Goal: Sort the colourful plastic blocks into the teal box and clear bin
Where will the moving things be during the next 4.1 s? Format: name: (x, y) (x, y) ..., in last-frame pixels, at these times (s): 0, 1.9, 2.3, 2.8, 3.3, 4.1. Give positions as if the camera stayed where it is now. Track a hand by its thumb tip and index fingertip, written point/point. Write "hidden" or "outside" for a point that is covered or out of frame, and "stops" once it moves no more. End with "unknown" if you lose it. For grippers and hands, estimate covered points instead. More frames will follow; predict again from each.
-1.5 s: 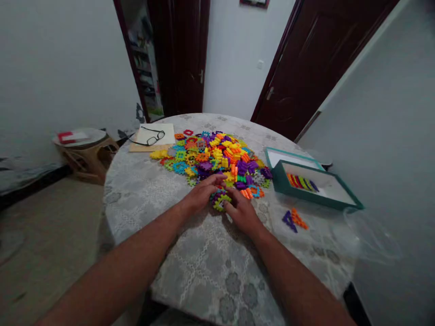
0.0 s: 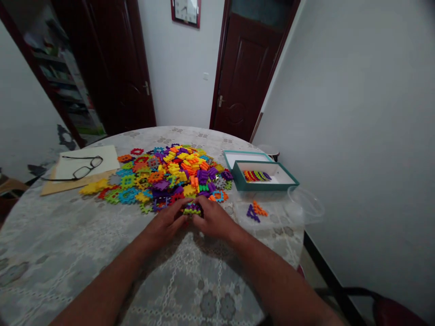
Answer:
stack of green, grey and purple gear tiles: (192, 208) (267, 176) stops
orange and purple waffle blocks: (213, 197) (213, 197) (213, 197) (209, 208) (214, 201) (205, 198)
left hand: (189, 216)/(195, 201) (176, 205)/(179, 200) (182, 215)/(185, 199) (177, 212)/(177, 210) (183, 221)/(192, 205) (189, 226)/(189, 214)
right hand: (195, 216)/(192, 207) (267, 164)/(267, 161) (214, 207)/(208, 199) (211, 215)/(206, 206) (212, 209)/(210, 198) (204, 204)/(204, 198)

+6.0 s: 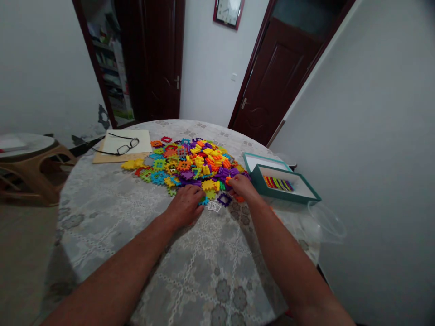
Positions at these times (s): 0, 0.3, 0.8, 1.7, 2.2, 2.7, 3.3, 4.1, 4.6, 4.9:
orange and purple waffle blocks: (229, 181) (224, 180) (226, 178) (270, 153) (262, 156) (255, 164) stops
right hand: (227, 182)/(228, 184) (225, 186)/(226, 184) (222, 183)/(223, 179) (266, 153)/(267, 154) (261, 157)/(264, 155) (251, 155)/(252, 151) (232, 179)/(229, 175) (225, 186)/(225, 179) (225, 193)/(220, 181) (221, 192)/(218, 181)

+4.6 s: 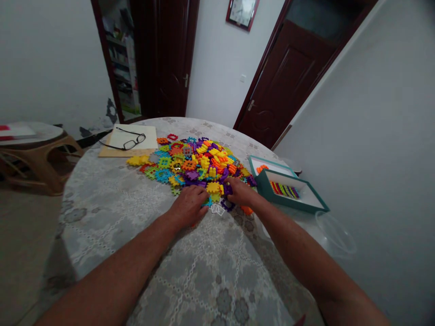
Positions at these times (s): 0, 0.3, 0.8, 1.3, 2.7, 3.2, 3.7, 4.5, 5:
green and purple waffle blocks: (227, 189) (225, 189) (224, 185) (227, 185) (257, 172) stops
stack of yellow, blue and purple gear tiles: hidden hidden hidden hidden hidden hidden (229, 190) (211, 187) (209, 192)
left hand: (207, 207)/(208, 200) (207, 207)/(208, 200) (206, 208)/(209, 200) (206, 208)/(208, 200) (205, 207)/(208, 201) (204, 206)/(209, 200) (205, 207)/(209, 200) (205, 202)/(214, 191) (203, 202)/(216, 188)

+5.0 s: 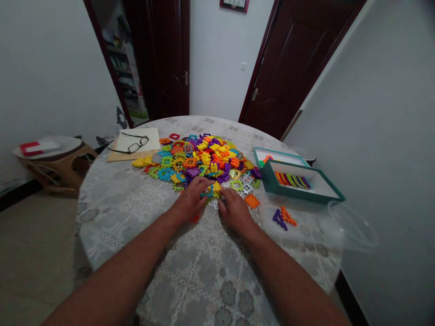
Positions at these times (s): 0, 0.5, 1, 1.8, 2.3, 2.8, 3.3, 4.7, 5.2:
stack of yellow, blue and purple gear tiles: (210, 187) (208, 186) (205, 183) (215, 193) (194, 175) (207, 187) (216, 197) (316, 173) (311, 177)
left hand: (204, 197)/(217, 183) (207, 191)/(212, 177) (206, 189)/(207, 172) (215, 199)/(219, 183) (195, 175)/(194, 167) (205, 190)/(207, 182) (212, 201)/(214, 194) (208, 190)/(207, 189) (207, 189)/(206, 189)
right hand: (221, 202)/(217, 194) (226, 199)/(223, 192) (230, 197)/(229, 194) (224, 195)/(217, 189) (209, 208)/(203, 199) (227, 194)/(222, 193) (227, 195)/(221, 193) (314, 172)/(319, 172) (304, 172)/(309, 172)

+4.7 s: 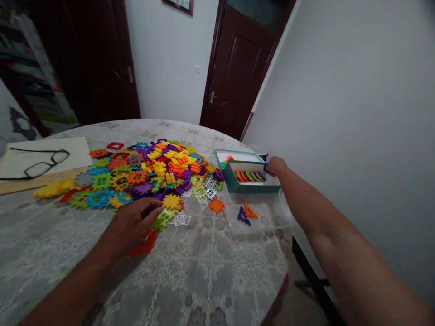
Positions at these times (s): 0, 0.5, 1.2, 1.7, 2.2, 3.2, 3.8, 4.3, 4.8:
left hand: (163, 209)/(163, 207) (162, 208)/(162, 208) (145, 202)/(148, 199) (139, 203)/(144, 197) (147, 205)/(150, 198) (171, 225)/(171, 211) (170, 224)/(173, 213) (170, 221)/(173, 221) (168, 221)/(174, 207)
right hand: (266, 168)/(269, 167) (259, 169)/(263, 168) (225, 202)/(216, 201) (183, 230)/(175, 221) (183, 223)/(178, 214) (202, 216)/(200, 207) (197, 221)/(192, 217) (184, 226)/(175, 217) (188, 219)/(183, 210)

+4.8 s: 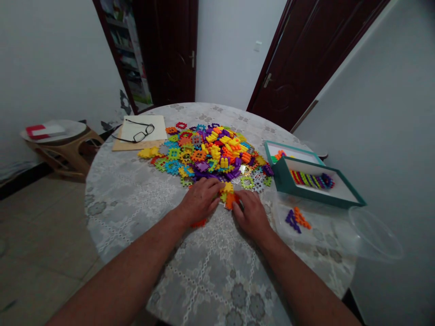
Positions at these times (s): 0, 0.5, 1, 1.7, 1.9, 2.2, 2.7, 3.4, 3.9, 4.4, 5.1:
stack of orange, yellow and green gear tiles: (228, 195) (226, 197) (228, 197) (233, 200) (234, 199) (235, 202) (232, 206) (237, 203) (301, 168) (291, 171) hidden
left hand: (219, 199)/(225, 188) (217, 198)/(224, 189) (219, 194)/(225, 187) (228, 200)/(236, 197) unknown
right hand: (235, 203)/(232, 193) (231, 204)/(231, 193) (235, 204)/(232, 195) (241, 208)/(235, 202) (240, 206)/(238, 196) (242, 209)/(237, 201) (240, 211)/(236, 207) (242, 211)/(242, 204) (304, 167)/(305, 168) (283, 164)/(284, 166) (284, 176)/(286, 176)

